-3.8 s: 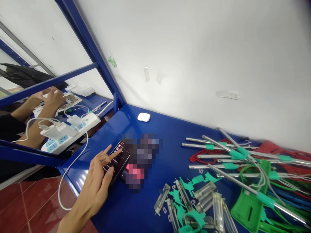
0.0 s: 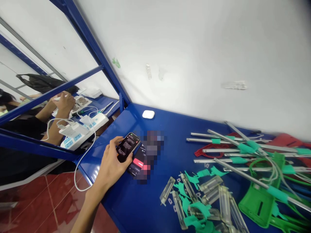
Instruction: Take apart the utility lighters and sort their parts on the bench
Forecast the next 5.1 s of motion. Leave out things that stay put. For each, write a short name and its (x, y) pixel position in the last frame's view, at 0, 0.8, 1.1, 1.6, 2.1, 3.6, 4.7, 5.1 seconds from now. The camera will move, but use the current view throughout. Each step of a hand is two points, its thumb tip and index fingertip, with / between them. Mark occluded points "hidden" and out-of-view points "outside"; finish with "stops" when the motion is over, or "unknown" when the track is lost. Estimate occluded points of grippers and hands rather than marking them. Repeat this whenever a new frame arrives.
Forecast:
black smartphone with white charging cable: (124, 150) (124, 147) (117, 151) stops
left hand: (132, 153)/(123, 138) (130, 148)/(117, 132) (142, 178)/(133, 154) (176, 209)/(188, 205) (176, 212)/(189, 211) (169, 202)/(181, 194) (176, 206)/(184, 201) (167, 220)/(175, 206)

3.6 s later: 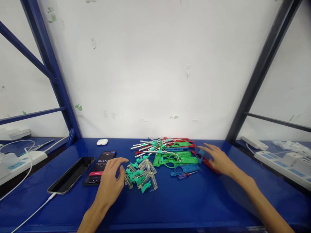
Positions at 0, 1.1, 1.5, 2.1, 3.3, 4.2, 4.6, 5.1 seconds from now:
blue lighter shell half: (200, 155) (205, 146) (194, 161) (184, 189) (182, 196) (177, 194) stops
metal lighter tube with green collar and white wires: hidden hidden hidden hidden hidden (158, 152) (167, 177) (161, 183)
left hand: (122, 166)/(128, 163) (125, 167)/(130, 168) (121, 166)/(125, 168) (156, 186)/(160, 175) (157, 192)/(158, 199) (157, 185)/(154, 190) (161, 193)/(168, 175) (159, 186)/(166, 177)
right hand: (202, 157)/(199, 148) (199, 149)/(200, 145) (194, 149)/(187, 154) (178, 173)/(175, 190) (189, 196)/(178, 182) (162, 152)/(163, 149) (175, 178)/(170, 176) (172, 184)/(167, 175)

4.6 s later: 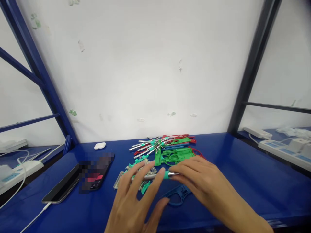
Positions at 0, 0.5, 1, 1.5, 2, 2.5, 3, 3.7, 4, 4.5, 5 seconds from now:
metal lighter tube with green collar and white wires: (164, 175) (158, 182) (158, 185) (157, 187) (156, 185) (156, 186) (157, 194) (157, 201) (157, 202) (160, 204) (160, 205)
left hand: (158, 193)/(163, 173) (156, 185)/(164, 175) (155, 188)/(165, 178) (157, 190)/(164, 184) (155, 188)/(165, 179) (155, 187)/(164, 180) (156, 197)/(162, 195) (155, 204)/(162, 206) (152, 203)/(160, 208) (153, 206)/(162, 211) (160, 207)/(164, 207)
right hand: (172, 175)/(168, 173) (171, 183)/(165, 173) (169, 184)/(167, 183) (170, 180)/(168, 185) (169, 181)/(166, 180) (168, 174)/(168, 181) (167, 183)/(167, 188) (169, 191)/(167, 197) (169, 193)/(167, 197) (170, 202)/(166, 195) (171, 202)/(167, 195)

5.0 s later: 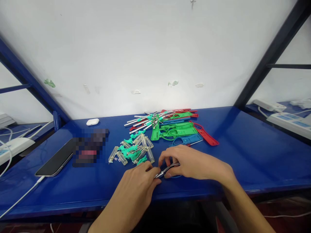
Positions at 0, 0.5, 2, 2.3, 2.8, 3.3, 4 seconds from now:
blue lighter shell half: (172, 174) hidden (179, 173) (177, 175) (168, 175) (171, 178) (170, 177)
metal lighter tube with green collar and white wires: (155, 177) (156, 177) (152, 172) (153, 170) (151, 172) (150, 172) (148, 169)
left hand: (155, 179)/(159, 178) (153, 179)/(159, 180) (149, 172)/(152, 180) (146, 171)/(155, 175) (151, 173)/(158, 172) (151, 174)/(157, 165) (142, 160)/(145, 160)
right hand: (166, 176)/(162, 169) (166, 171)/(162, 167) (185, 173)/(180, 175) (184, 171)/(180, 173) (185, 173)/(178, 174) stops

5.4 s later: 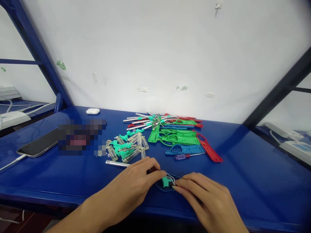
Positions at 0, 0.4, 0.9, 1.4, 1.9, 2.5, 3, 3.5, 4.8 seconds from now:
blue lighter shell half: (170, 184) (170, 184) (171, 187) (171, 187) (171, 186) (172, 185) (172, 187) (172, 189) (174, 189)
left hand: (148, 176)/(169, 176) (152, 172)/(165, 178) (158, 172)/(167, 176) (157, 174)/(168, 177) (152, 172)/(171, 174) (155, 173)/(171, 175) stops
right hand: (180, 188)/(174, 188) (179, 187)/(174, 188) (181, 188)/(176, 189) (185, 190)/(177, 191) (183, 190)/(176, 190) (183, 195)/(176, 192) (186, 192)/(176, 186) (185, 193)/(177, 188) (187, 191)/(179, 191)

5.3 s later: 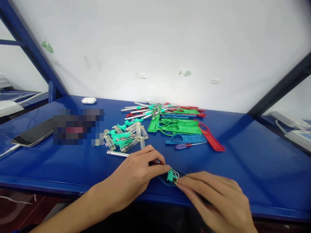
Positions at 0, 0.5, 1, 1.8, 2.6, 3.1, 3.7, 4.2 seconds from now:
left hand: (154, 164)/(173, 170) (169, 178)/(174, 172) (170, 176)/(172, 170) (171, 177)/(168, 171) (173, 174)/(167, 168) (172, 176)/(171, 167) (170, 177)/(170, 169) (169, 176)/(171, 172)
right hand: (186, 183)/(178, 184) (182, 183)/(181, 184) (179, 180)/(185, 185) (180, 179)/(182, 181) (180, 172)/(182, 179) (181, 171)/(182, 176) (180, 178)/(180, 182) (181, 178)/(180, 188)

